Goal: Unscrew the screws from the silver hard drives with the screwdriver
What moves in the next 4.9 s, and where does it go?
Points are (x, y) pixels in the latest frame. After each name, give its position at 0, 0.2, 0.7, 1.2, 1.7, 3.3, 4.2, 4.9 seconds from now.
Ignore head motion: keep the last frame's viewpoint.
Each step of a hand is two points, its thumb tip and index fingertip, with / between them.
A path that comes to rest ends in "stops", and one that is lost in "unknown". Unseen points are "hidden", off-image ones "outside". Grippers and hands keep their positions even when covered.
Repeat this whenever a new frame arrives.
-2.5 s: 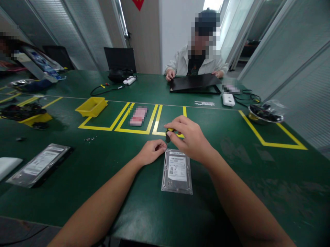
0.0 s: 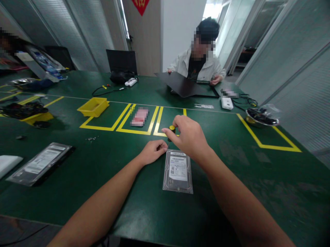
black and yellow screwdriver: (171, 134) (189, 134) (216, 164) (223, 160) stops
left hand: (166, 149)/(166, 150) (166, 149)/(167, 148) (167, 149)/(167, 149) (166, 147)/(166, 146) (166, 145)/(165, 144) (88, 141)/(87, 139) (99, 136)/(96, 135) (98, 135)/(95, 136)
right hand: (165, 129)/(175, 129) (187, 125)/(199, 126) (214, 170)/(212, 170) (207, 178)/(205, 166) (184, 200)/(180, 173) (184, 193)/(178, 172) stops

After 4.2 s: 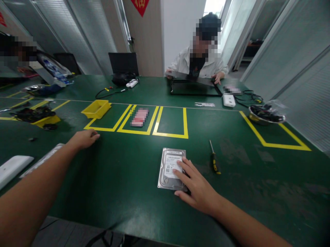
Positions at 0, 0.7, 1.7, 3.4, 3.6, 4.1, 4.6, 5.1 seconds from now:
black and yellow screwdriver: (213, 158) (213, 158) (213, 158) (213, 158) (213, 158) (210, 153) (177, 134) (163, 134)
left hand: (100, 136)/(97, 136) (99, 136)/(96, 137) (96, 143)/(92, 144) (105, 141)/(100, 145) (127, 137)/(128, 145) (155, 136)/(154, 140) (157, 138)/(155, 138) (154, 137)/(155, 139)
right hand: (179, 192)/(174, 172) (180, 192)/(174, 171) (180, 192)/(174, 171) (179, 197)/(176, 172) (197, 167)/(200, 160) (210, 164)/(210, 160) (185, 123)/(187, 124) (167, 126)/(169, 128)

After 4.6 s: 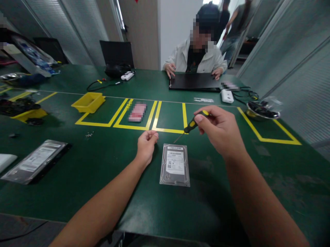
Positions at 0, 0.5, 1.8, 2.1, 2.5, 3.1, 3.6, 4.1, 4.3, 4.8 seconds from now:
black and yellow screwdriver: (189, 128) (170, 127) (166, 130) (165, 130) (164, 129) (163, 130) (163, 129) (164, 130) (164, 131) (202, 150)
left hand: (158, 134)/(156, 134) (156, 132)/(156, 134) (161, 142)/(162, 143) (163, 144)/(163, 144) (163, 144)/(163, 145) (163, 143)/(163, 145) (163, 143)/(163, 145) (159, 136)/(156, 138) (158, 135)/(157, 138) (159, 139)/(159, 137)
right hand: (194, 117)/(195, 118) (172, 120)/(174, 122) (168, 125)/(170, 124) (169, 126)/(166, 123) (169, 124)/(164, 121) (164, 123)/(165, 122) (159, 125)/(167, 123) (162, 124)/(167, 120) (161, 127)/(168, 124) (207, 139)/(211, 135)

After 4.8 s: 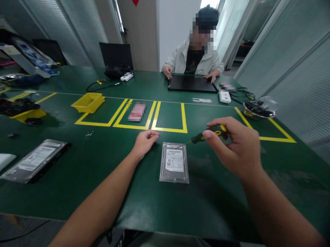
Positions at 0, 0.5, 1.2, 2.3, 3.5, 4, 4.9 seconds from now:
black and yellow screwdriver: (199, 138) (212, 154) (216, 153) (216, 153) (205, 135) (203, 136) (199, 133)
left hand: (159, 137)/(159, 135) (167, 139)/(168, 137) (188, 145)/(190, 143) (189, 147)/(192, 145) (185, 150)/(187, 144) stops
right hand: (205, 134)/(208, 130) (227, 145)/(222, 148) (230, 144)/(226, 147) (232, 144)/(227, 147) (208, 134)/(212, 127) (207, 134)/(209, 127) (203, 132)/(202, 125)

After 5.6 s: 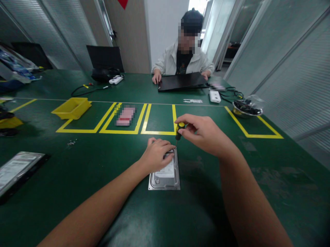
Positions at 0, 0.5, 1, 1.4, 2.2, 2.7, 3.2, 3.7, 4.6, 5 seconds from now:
left hand: (173, 153)/(176, 148) (173, 153)/(176, 149) (172, 153)/(176, 149) (172, 152)/(173, 149) (165, 154)/(170, 151) (165, 155)/(169, 153) (164, 155)/(168, 154) (166, 155)/(169, 153) (164, 145)/(166, 144) (164, 145)/(165, 144)
right hand: (182, 130)/(176, 126) (182, 129)/(177, 128) (189, 129)/(177, 127) (180, 130)/(175, 134) (181, 129)/(175, 130) (183, 126)/(176, 127) (182, 126)/(175, 127) (182, 126)/(179, 128) stops

